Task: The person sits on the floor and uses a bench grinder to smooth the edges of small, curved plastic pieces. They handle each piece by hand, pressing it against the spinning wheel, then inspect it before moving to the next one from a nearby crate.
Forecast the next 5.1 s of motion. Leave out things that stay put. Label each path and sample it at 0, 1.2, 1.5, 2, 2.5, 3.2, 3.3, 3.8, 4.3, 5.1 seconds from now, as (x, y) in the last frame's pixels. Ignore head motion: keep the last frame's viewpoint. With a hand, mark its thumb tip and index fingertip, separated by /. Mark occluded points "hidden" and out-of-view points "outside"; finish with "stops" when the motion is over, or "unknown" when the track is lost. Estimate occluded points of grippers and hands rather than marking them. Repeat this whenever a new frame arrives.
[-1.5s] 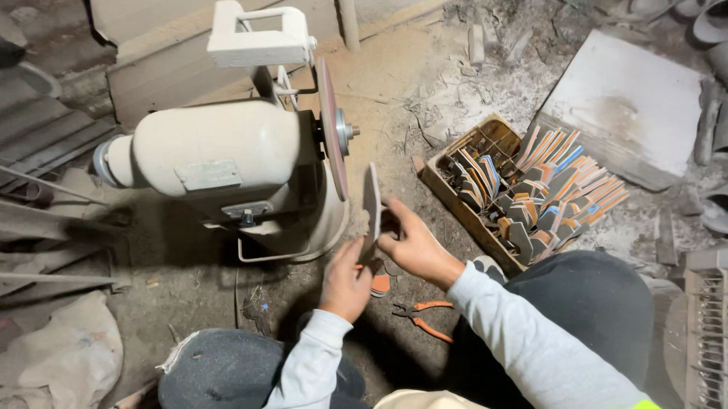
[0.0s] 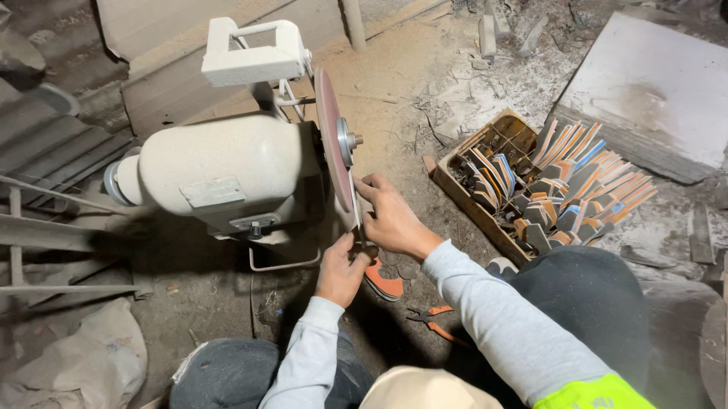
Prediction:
grey curved plastic piece: (356, 210) (354, 201) (366, 241) (360, 210) (356, 211) (355, 203) (354, 201) (380, 226) (354, 203) (389, 249)
left hand: (370, 254)/(370, 242) (367, 232)/(371, 220) (374, 294)/(365, 264) (373, 249)/(370, 227) (371, 253)/(374, 238) (368, 229)/(369, 212) (367, 228)/(369, 213) (380, 280)/(366, 246) (364, 220)/(367, 212) (406, 298)/(383, 270)
right hand: (371, 213)/(352, 177) (370, 206)/(351, 168) (384, 266)/(366, 229) (375, 222)/(361, 190) (369, 232)/(353, 193) (370, 206)/(356, 171) (368, 205)/(356, 170) (386, 247)/(374, 237) (373, 206)/(356, 172) (411, 258)/(411, 247)

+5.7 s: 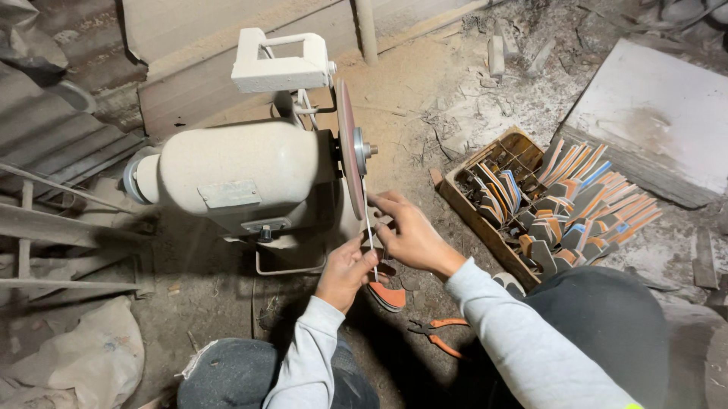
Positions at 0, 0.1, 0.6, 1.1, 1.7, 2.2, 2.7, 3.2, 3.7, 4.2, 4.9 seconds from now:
grey curved plastic piece: (369, 227) (368, 227) (369, 254) (369, 235) (371, 252) (367, 234) (391, 279) (390, 235) (365, 222) (382, 281) (367, 222)
left hand: (377, 255)/(382, 233) (373, 244)/(381, 230) (384, 293)/(360, 253) (374, 258)/(380, 237) (382, 294)/(367, 253) (378, 277)/(374, 243) (377, 297)/(365, 250) (405, 286)/(384, 252) (382, 251)/(384, 232) (377, 325)/(375, 295) (381, 275)/(381, 242)
right hand: (383, 227)/(367, 196) (382, 218)/(365, 186) (407, 263)/(391, 246) (380, 232)/(366, 202) (399, 263)/(387, 245) (380, 245)/(372, 216) (411, 271)/(402, 257) (398, 247)/(410, 237) (376, 212)/(363, 189) (406, 297)/(389, 263) (381, 236)/(368, 207)

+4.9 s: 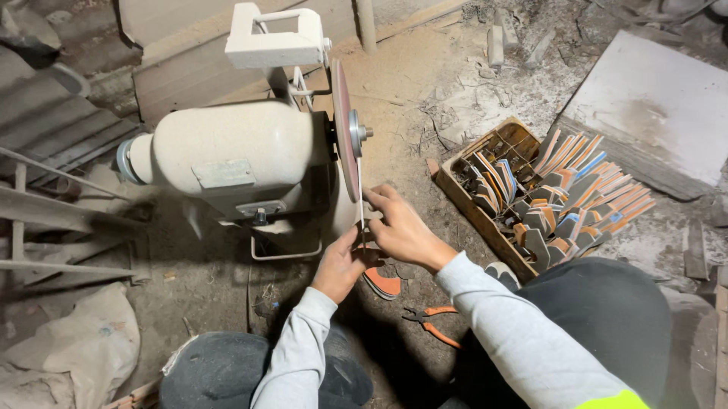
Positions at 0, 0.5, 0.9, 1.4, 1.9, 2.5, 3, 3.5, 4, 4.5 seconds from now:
grey curved plastic piece: (361, 204) (362, 222) (385, 253) (381, 229) (360, 210) (414, 256) (435, 289) stops
orange curved plastic piece: (381, 281) (381, 281) (381, 281) (381, 281) (381, 281) (381, 281) (341, 231) (265, 228) (367, 200) (374, 160)
left hand: (374, 258)/(375, 226) (378, 278)/(377, 245) (383, 301)/(379, 263) (389, 278)/(381, 258) (374, 260)/(379, 243) (384, 296)/(369, 262) (365, 297)/(352, 270) (371, 288)/(353, 257) (382, 256)/(387, 248) (377, 239)/(378, 241)
right hand: (374, 219)/(361, 189) (382, 240)/(365, 207) (395, 263)/(390, 250) (389, 240)/(387, 228) (379, 222)/(361, 193) (420, 255)/(422, 243) (391, 292)/(385, 268) (407, 242)/(396, 238) (380, 205)/(377, 179) (384, 202)/(364, 174)

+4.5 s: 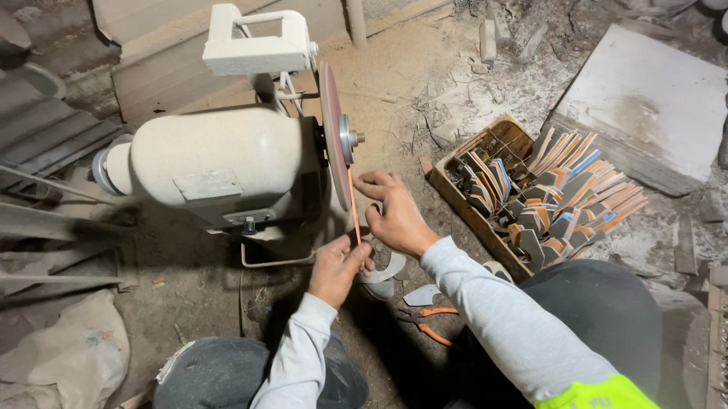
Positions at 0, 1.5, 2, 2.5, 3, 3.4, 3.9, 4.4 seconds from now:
orange curved plastic piece: (354, 210) (363, 303) (355, 177) (373, 374) (356, 302) (381, 310) (351, 212) (355, 250)
left hand: (369, 247)/(370, 249) (374, 284)/(364, 254) (359, 212)/(366, 214) (410, 306)/(395, 286) (374, 275)/(350, 236) (395, 276)/(359, 238) (361, 236)/(367, 236) (375, 277)/(376, 272)
right hand: (375, 210)/(354, 182) (398, 251)/(377, 227) (371, 195)/(355, 156) (401, 291)/(389, 255) (405, 236)/(400, 226) (400, 233)/(410, 219) (373, 216)/(358, 176) (387, 259)/(368, 218)

